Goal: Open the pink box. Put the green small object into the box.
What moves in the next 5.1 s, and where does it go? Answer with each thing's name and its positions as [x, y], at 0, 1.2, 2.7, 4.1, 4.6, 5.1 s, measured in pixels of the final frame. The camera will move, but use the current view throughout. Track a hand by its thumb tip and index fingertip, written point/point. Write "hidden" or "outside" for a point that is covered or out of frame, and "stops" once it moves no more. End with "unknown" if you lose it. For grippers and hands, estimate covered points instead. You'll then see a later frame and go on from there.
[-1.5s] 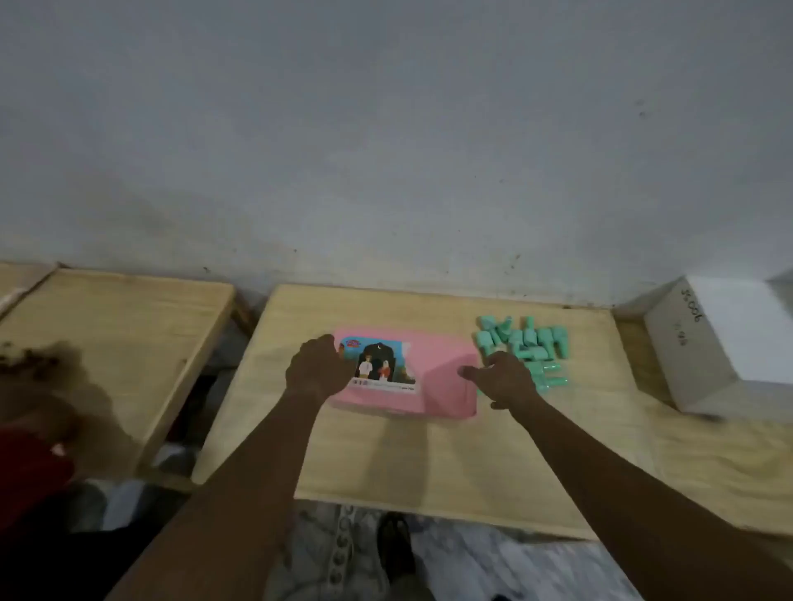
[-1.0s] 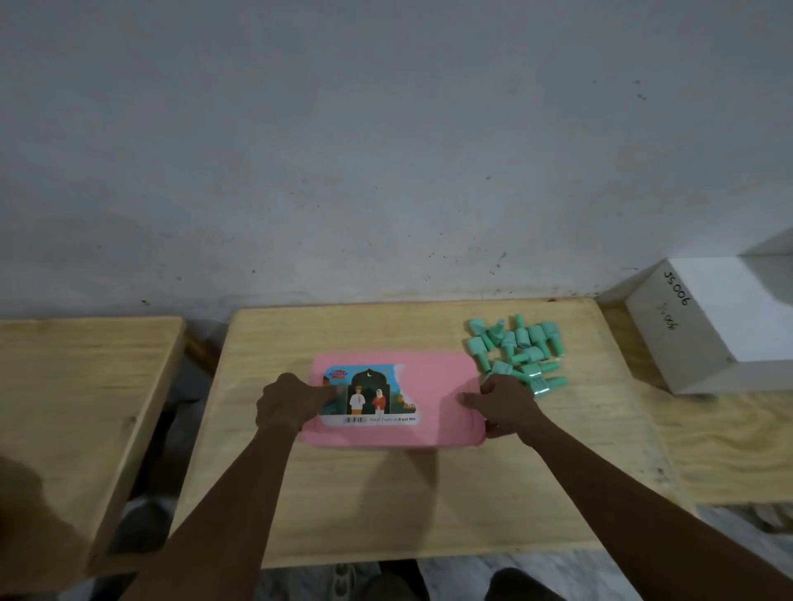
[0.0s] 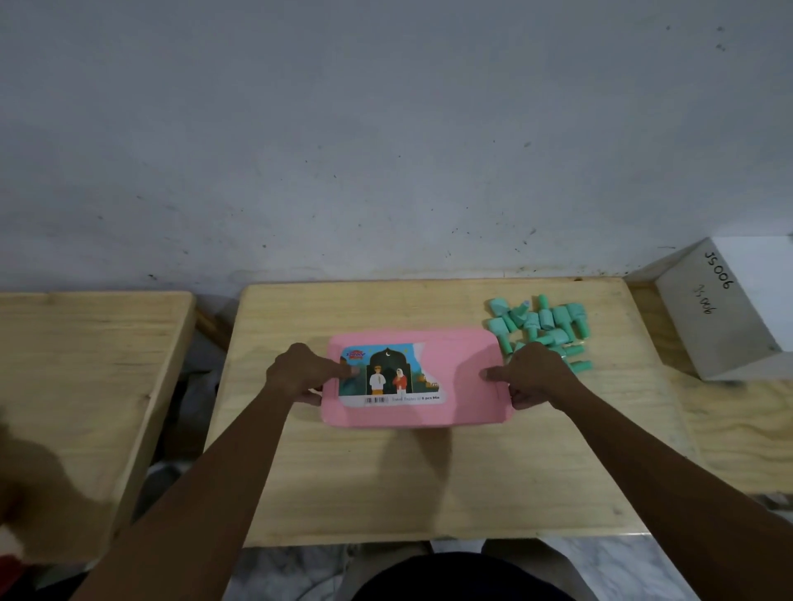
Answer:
pink box lid with picture label: [416, 377] [404, 298] [407, 306] stops
small green bottle: [499, 309] [499, 309] [499, 309] hidden [518, 313] [506, 302]
small green bottle: [520, 312] [520, 312] [520, 312] [529, 316] [548, 311] [553, 303]
left hand: [361, 373]/[334, 378] [356, 307]/[337, 313] [453, 336]/[454, 318] [516, 317]/[520, 309] [527, 321]/[521, 308] [509, 286]/[513, 283]
right hand: [483, 375]/[506, 381] [461, 306]/[480, 313] [535, 339]/[536, 330] [541, 312]/[538, 309] [564, 305]/[561, 300] [566, 300]/[562, 293]

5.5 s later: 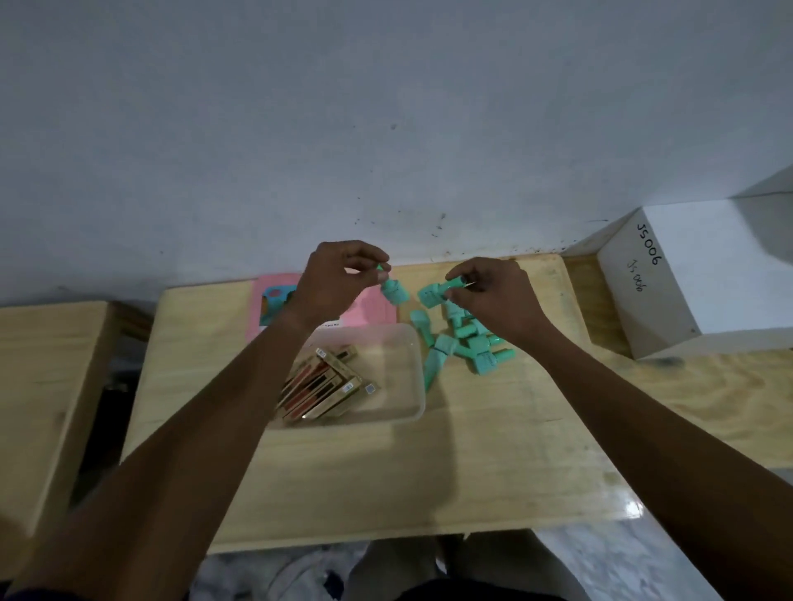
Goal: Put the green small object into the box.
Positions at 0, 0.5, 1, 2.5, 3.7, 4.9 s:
small green bottle: [393, 289] [374, 362] [384, 349] [386, 348] hidden hidden
small green bottle: [436, 292] [399, 348] [398, 347] [399, 348] hidden hidden
small green bottle: [421, 323] hidden hidden hidden hidden [445, 312]
left hand: [381, 277]/[382, 263] [369, 355]/[378, 338] [383, 345]/[384, 334] [377, 339]/[382, 336] [449, 336]/[446, 324] [438, 317]/[422, 312]
right hand: [449, 293]/[449, 281] [404, 345]/[397, 336] [403, 340]/[401, 334] [401, 338]/[399, 331] [487, 337]/[484, 321] [497, 335]/[496, 320]

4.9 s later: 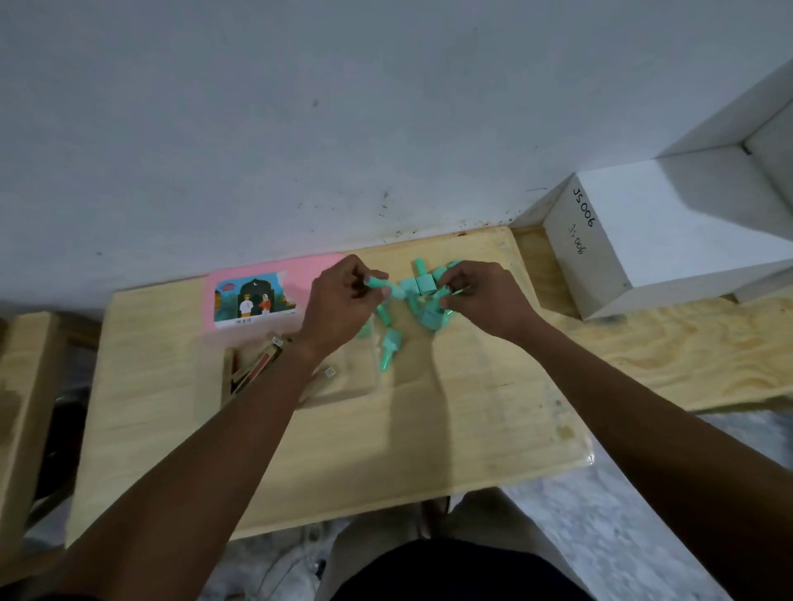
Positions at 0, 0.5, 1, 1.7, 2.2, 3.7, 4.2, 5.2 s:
small green bottle: [394, 289] [329, 333] [344, 329] stops
small green bottle: [432, 311] [354, 331] stops
small green bottle: [390, 344] hidden hidden hidden hidden [336, 358] [338, 343] [341, 342]
small green bottle: [437, 326] [437, 326] [437, 326] [437, 326] [437, 326] [351, 360] [350, 344] hidden
left hand: [385, 293]/[369, 290] [330, 338]/[320, 327] [338, 339]/[341, 340] [337, 335]/[329, 318] [395, 356]/[387, 345] [334, 357]/[327, 355] [333, 354]/[331, 360] [392, 311]/[391, 298]
right hand: [444, 305]/[442, 290] [366, 329]/[357, 320] [360, 326]/[352, 319] [373, 321]/[373, 310] [454, 325]/[443, 313] [356, 355]/[360, 340] [364, 348]/[372, 344] [436, 315]/[429, 300]

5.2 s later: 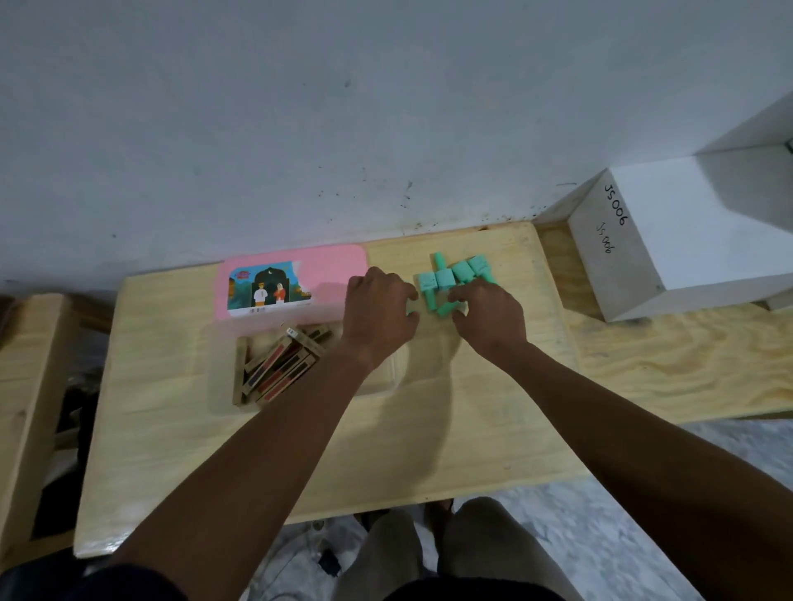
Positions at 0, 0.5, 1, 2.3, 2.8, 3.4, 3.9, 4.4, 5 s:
small green bottle: [428, 285] [431, 278] [415, 283] [358, 353] [361, 350] hidden hidden hidden hidden
small green bottle: [451, 305] [451, 313] [466, 294] [373, 353] [373, 353] hidden hidden hidden hidden
small green bottle: [392, 295] [392, 295] [392, 295] [392, 295] [392, 295] [392, 295] [401, 310] [403, 275] [353, 334]
small green bottle: [444, 275] [444, 275] [444, 275] [444, 275] [444, 275] [444, 275] [441, 267] [443, 277] [391, 333]
left hand: [413, 306]/[412, 292] [440, 289]/[421, 293] [412, 277]/[409, 272] [345, 351]/[364, 338] [352, 358]/[363, 355] [400, 298]/[400, 288] [401, 296]/[387, 281] [402, 275]/[404, 270] [350, 337]/[345, 317]
right hand: [457, 311]/[450, 295] [454, 313]/[452, 304] [467, 298]/[463, 289] [382, 350]/[375, 345] [392, 354]/[390, 351] [436, 291]/[436, 284] [436, 259]/[445, 253] [440, 269]/[437, 264] [403, 331]/[399, 320]

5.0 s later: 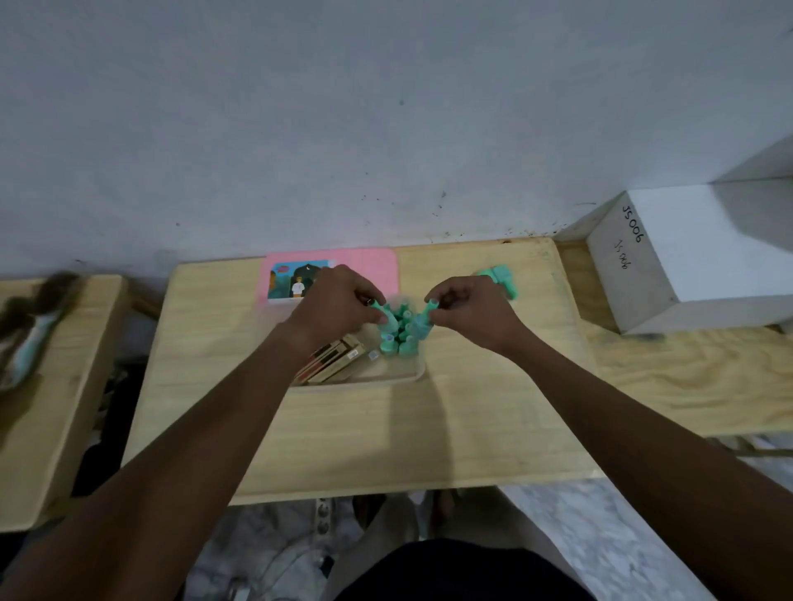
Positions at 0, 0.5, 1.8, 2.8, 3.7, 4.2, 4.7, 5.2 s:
small green bottle: [388, 320] [385, 350] hidden hidden hidden hidden hidden [387, 357]
small green bottle: [423, 321] [404, 351] hidden hidden hidden hidden hidden [406, 358]
small green bottle: [486, 278] [486, 278] [486, 278] [473, 293] [383, 365] [392, 364] [391, 363] [389, 372]
small green bottle: [503, 278] [503, 278] [503, 278] [504, 276] [402, 367] [404, 366] [404, 365] [405, 372]
left hand: [385, 321]/[382, 304] [376, 351]/[386, 339] [492, 295]/[493, 283] [466, 272]/[475, 263] [376, 358]/[388, 343] [382, 367]/[396, 356] [383, 370]/[392, 356] [366, 361]/[370, 345]
right hand: [433, 321]/[431, 310] [414, 355]/[405, 345] [514, 289]/[511, 283] [516, 271]/[515, 263] [413, 365]/[404, 354] [413, 363]/[406, 355] [409, 362]/[405, 357] [395, 345]/[392, 339]

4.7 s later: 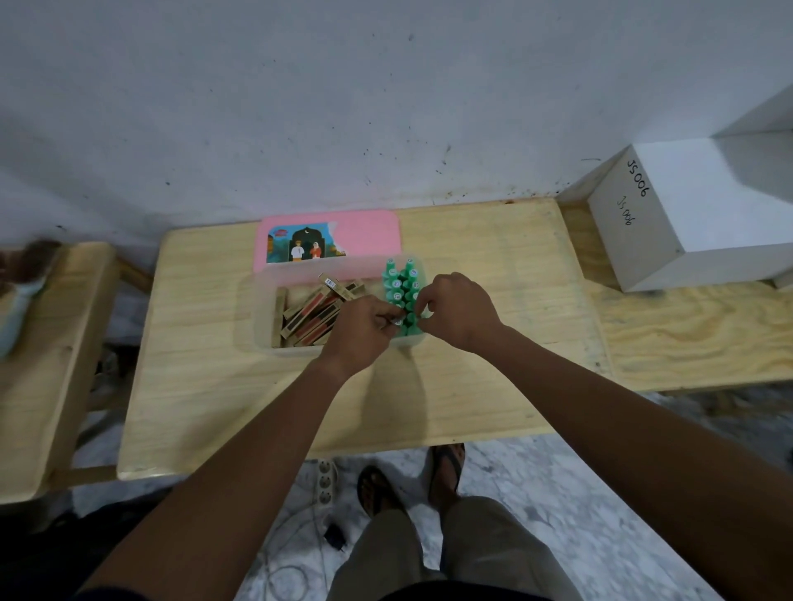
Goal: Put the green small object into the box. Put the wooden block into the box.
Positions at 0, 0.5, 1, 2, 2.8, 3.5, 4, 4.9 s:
long wooden block: [279, 316] [279, 316] [279, 316] hidden [322, 316] [322, 312] stops
left hand: [392, 328]/[401, 313] [375, 318]/[378, 303] [286, 315]/[290, 305] [270, 314]/[274, 311] [295, 304]/[305, 297] [279, 312]/[281, 308] [279, 308]/[286, 305] [328, 314]/[307, 307]
right hand: [419, 318]/[414, 313] [405, 301]/[401, 295] [343, 278]/[331, 262] [342, 253]/[331, 253] stops

